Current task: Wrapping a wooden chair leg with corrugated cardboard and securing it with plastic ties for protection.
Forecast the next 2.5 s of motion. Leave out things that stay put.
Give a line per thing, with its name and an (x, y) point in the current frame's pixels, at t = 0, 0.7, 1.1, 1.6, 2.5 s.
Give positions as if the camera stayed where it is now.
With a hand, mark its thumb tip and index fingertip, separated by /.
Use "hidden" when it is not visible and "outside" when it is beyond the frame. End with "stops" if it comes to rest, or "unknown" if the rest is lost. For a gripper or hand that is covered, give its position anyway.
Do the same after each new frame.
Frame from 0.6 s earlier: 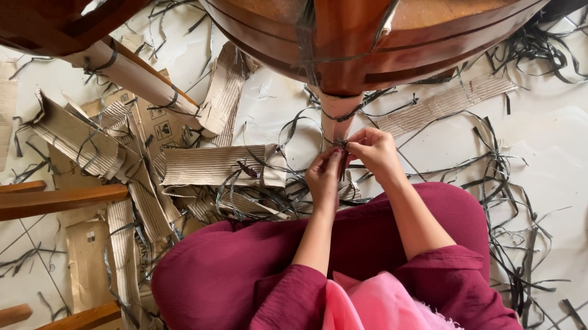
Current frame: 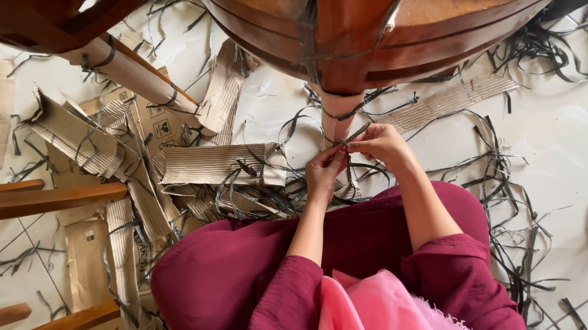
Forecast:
black plastic tie: (345, 145) (343, 152) (339, 143) (328, 164) (322, 168)
left hand: (342, 149)/(341, 147) (343, 149)/(340, 145) (327, 144)/(332, 144) (309, 167)/(307, 160) (300, 224)/(302, 223)
right hand: (345, 149)/(355, 145) (349, 157)/(348, 157) (351, 143)/(349, 147) (359, 159)/(361, 164) (306, 188)/(309, 182)

